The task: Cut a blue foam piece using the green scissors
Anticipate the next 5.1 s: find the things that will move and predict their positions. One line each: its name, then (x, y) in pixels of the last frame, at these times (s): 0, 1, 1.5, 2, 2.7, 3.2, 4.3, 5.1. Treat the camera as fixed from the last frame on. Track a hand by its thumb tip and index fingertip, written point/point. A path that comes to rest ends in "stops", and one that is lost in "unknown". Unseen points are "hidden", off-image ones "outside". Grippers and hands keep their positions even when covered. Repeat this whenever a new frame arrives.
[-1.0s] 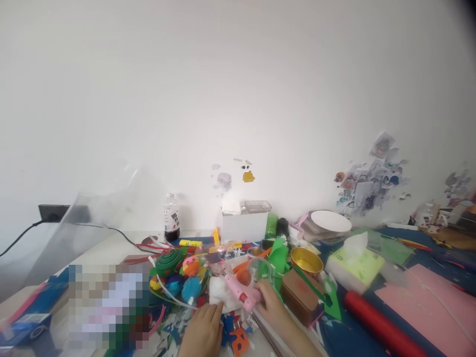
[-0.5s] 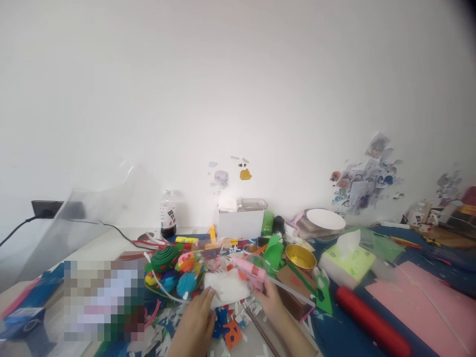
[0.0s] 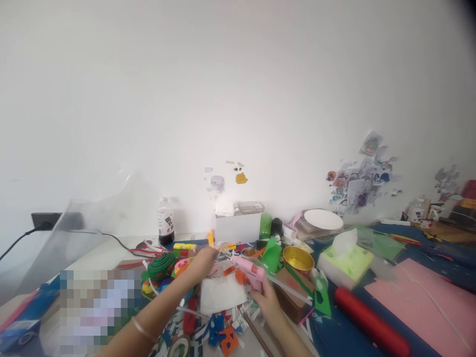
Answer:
pink hot glue gun: (251, 271) (251, 264) (250, 266) (251, 267) (252, 273) (232, 309) stops
dark red pencil: (257, 335) (257, 335) (257, 335) (257, 335) (257, 335) (257, 335) (269, 327) (272, 321)
left hand: (221, 258)/(221, 252) (226, 251)/(227, 248) (228, 252)/(229, 251) (228, 254)/(229, 252) (219, 236)/(219, 233) (190, 330)/(197, 324) unknown
right hand: (251, 289)/(250, 272) (251, 286)/(251, 268) (251, 289)/(250, 268) (252, 290)/(249, 274) (252, 287)/(251, 275) (256, 305)/(241, 301) (284, 339)/(272, 342) outside/(268, 330)

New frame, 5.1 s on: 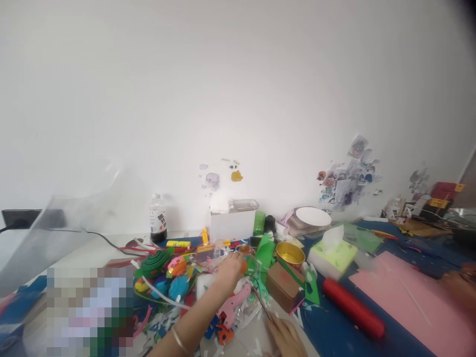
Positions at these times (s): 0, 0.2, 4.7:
dark red pencil: (266, 312) (266, 308) (273, 321)

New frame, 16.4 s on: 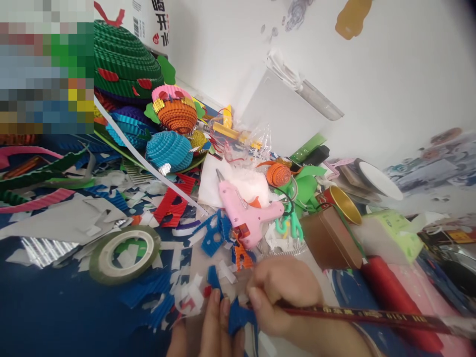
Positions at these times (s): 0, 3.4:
blue foam piece: (237, 314) (209, 258)
green scissors: (292, 219) (399, 145)
left hand: (215, 341)/(195, 307) (264, 286)/(240, 261)
right hand: (251, 291)/(265, 327) (449, 167)/(425, 161)

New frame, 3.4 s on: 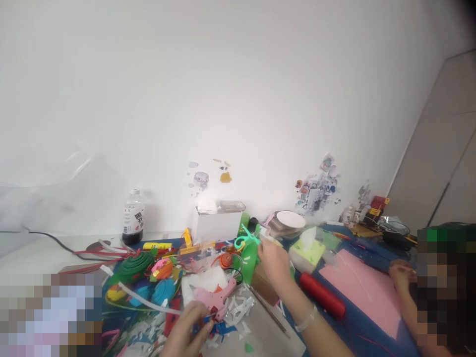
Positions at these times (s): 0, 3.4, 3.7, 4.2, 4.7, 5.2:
blue foam piece: (199, 323) (189, 259) (191, 265) (187, 267) (199, 274) (199, 275)
green scissors: (249, 239) (206, 301) (203, 307) (206, 312) (211, 305) (212, 303)
left hand: (215, 318)/(212, 322) (189, 263)/(180, 279) (188, 273)/(182, 295) (183, 276)/(180, 300) (198, 283)/(190, 307) (199, 285)/(192, 305)
right hand: (255, 245)/(255, 242) (204, 308)/(197, 307) (205, 331)/(196, 323) (211, 327)/(200, 331) (213, 307)/(201, 294) (213, 305)/(198, 297)

